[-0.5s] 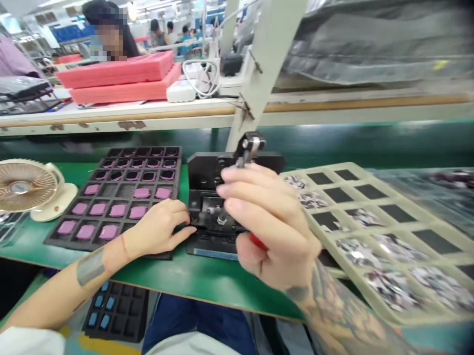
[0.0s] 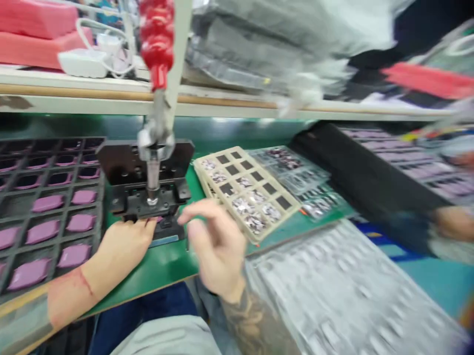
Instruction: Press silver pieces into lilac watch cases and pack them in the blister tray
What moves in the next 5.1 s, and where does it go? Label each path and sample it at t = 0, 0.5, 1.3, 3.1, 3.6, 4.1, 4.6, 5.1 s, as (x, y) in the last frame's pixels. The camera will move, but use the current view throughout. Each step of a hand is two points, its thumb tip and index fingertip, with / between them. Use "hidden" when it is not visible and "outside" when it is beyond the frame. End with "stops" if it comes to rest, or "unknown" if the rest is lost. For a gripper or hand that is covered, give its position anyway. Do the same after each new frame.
dark metal tweezers: (190, 221) (190, 221) (190, 221) hidden hidden hidden (186, 261) (183, 248)
lilac watch case: hidden (165, 254) (138, 246) (25, 197) (23, 200) stops
lilac watch case: outside outside outside outside outside (8, 200) (151, 249) (152, 250)
left hand: (142, 231)/(155, 221) (157, 264)/(160, 233) (146, 249)/(143, 240) (26, 196)/(34, 191) outside/(10, 181) (1, 193)/(23, 186) (154, 249)/(156, 234) (153, 253)/(156, 235)
right hand: (193, 223)/(182, 219) (264, 211)/(253, 205) (172, 232)/(167, 231) unknown

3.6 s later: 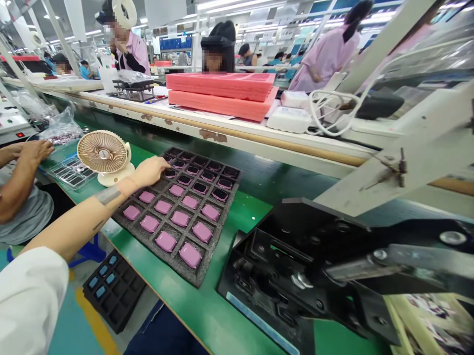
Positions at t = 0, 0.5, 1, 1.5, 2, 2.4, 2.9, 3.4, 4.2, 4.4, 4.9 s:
lilac watch case: (166, 176) (178, 190) (247, 328) (247, 330) (247, 330) (247, 333) (242, 321) (242, 327) (242, 344) (253, 352) outside
left hand: (170, 174)/(174, 174) (180, 186)/(186, 185) (253, 335)/(257, 314) (250, 338)/(258, 316) (248, 338)/(256, 310) (248, 339)/(260, 313) (251, 328)/(250, 298) (245, 326)/(239, 292) (248, 353)/(244, 339) outside/(254, 352) outside

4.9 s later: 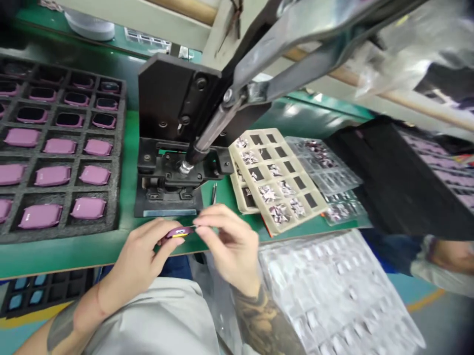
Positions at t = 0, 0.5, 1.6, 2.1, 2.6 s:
lilac watch case: (176, 235) (165, 234) (169, 236) (160, 221) (167, 220)
lilac watch back cover: hidden hidden (357, 343) (178, 227) (167, 217)
left hand: (178, 235)/(185, 233) (175, 234)/(174, 242) (180, 244)/(168, 228) (164, 219)/(164, 203) (161, 221)/(168, 207)
right hand: (202, 222)/(198, 221) (172, 246)/(167, 223) (337, 329)/(339, 308) (183, 234)/(175, 226) (176, 224)/(172, 209)

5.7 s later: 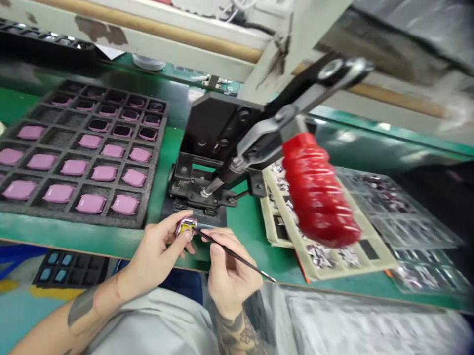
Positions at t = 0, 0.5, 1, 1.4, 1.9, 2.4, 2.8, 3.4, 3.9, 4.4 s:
dark metal tweezers: (234, 254) (232, 249) (279, 263) (252, 248) (286, 260) (317, 262) (298, 198) (243, 233) stops
lilac watch case: (187, 228) (186, 228) (180, 222) (183, 231) (187, 236) (187, 237) (189, 237) (185, 243) (192, 248) (192, 246)
small silver piece: hidden hidden hidden hidden hidden hidden hidden hidden (212, 243) (196, 239)
left hand: (192, 230)/(194, 212) (190, 231)/(192, 211) (182, 219)/(185, 206) (183, 231)/(181, 212) (187, 240)/(189, 224) (186, 242)/(190, 225) (186, 237)/(185, 218) (186, 248)/(188, 237) (198, 250)/(201, 251) (195, 245)/(193, 255)
right hand: (211, 242)/(210, 234) (223, 247)/(214, 243) (279, 271)/(258, 277) (250, 230)/(238, 218) (261, 247)/(254, 241) (292, 255)/(282, 251) (288, 192)/(279, 180) (292, 203)/(288, 200) (214, 240)/(215, 239) (188, 258)/(193, 232)

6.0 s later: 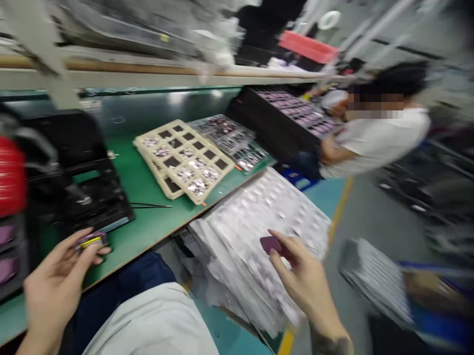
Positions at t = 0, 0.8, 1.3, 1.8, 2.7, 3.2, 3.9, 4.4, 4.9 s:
press lever with red handle: (9, 177) (9, 177) outside outside stops
dark metal tweezers: (150, 205) (150, 205) (150, 205) (150, 205) (150, 205) (150, 205) (150, 205) (141, 196) (138, 202)
lilac watch case: hidden hidden hidden (29, 214) (116, 209) outside hidden hidden outside
lilac watch case: (92, 242) (82, 240) (82, 235) (80, 250) (92, 208) (65, 206) hidden hidden hidden
lilac watch case: outside outside outside outside outside outside outside outside (14, 257)
lilac watch back cover: (271, 245) (88, 237) (87, 233) (87, 246) hidden hidden hidden hidden hidden
left hand: (97, 244)/(91, 230) (85, 241)/(92, 232) (92, 239)/(89, 225) (91, 253)/(91, 238) (92, 226)/(105, 206) outside outside outside (36, 259)/(19, 238)
right hand: (266, 250)/(263, 232) (99, 236)/(90, 230) unknown

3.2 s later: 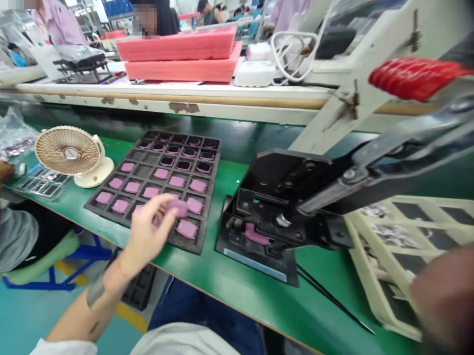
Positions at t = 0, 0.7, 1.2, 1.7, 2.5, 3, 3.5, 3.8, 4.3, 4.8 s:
dark metal tweezers: (333, 298) (333, 298) (314, 274) (317, 287) (326, 315) (333, 314) (334, 315) outside (328, 291) (328, 291)
lilac watch case: (176, 208) hidden hidden (156, 177) stops
lilac watch case: (167, 162) (167, 162) (169, 162) (237, 262) (256, 281) (250, 270) (255, 274) (248, 269) (254, 279) (258, 283)
left hand: (174, 207)/(175, 197) (161, 180)/(166, 177) (169, 164)/(170, 161) (228, 266)/(229, 241) (256, 287)/(258, 268) (251, 273)/(248, 253) (243, 270)/(249, 255) (247, 271)/(242, 249) (251, 279)/(241, 251) (255, 285)/(246, 268)

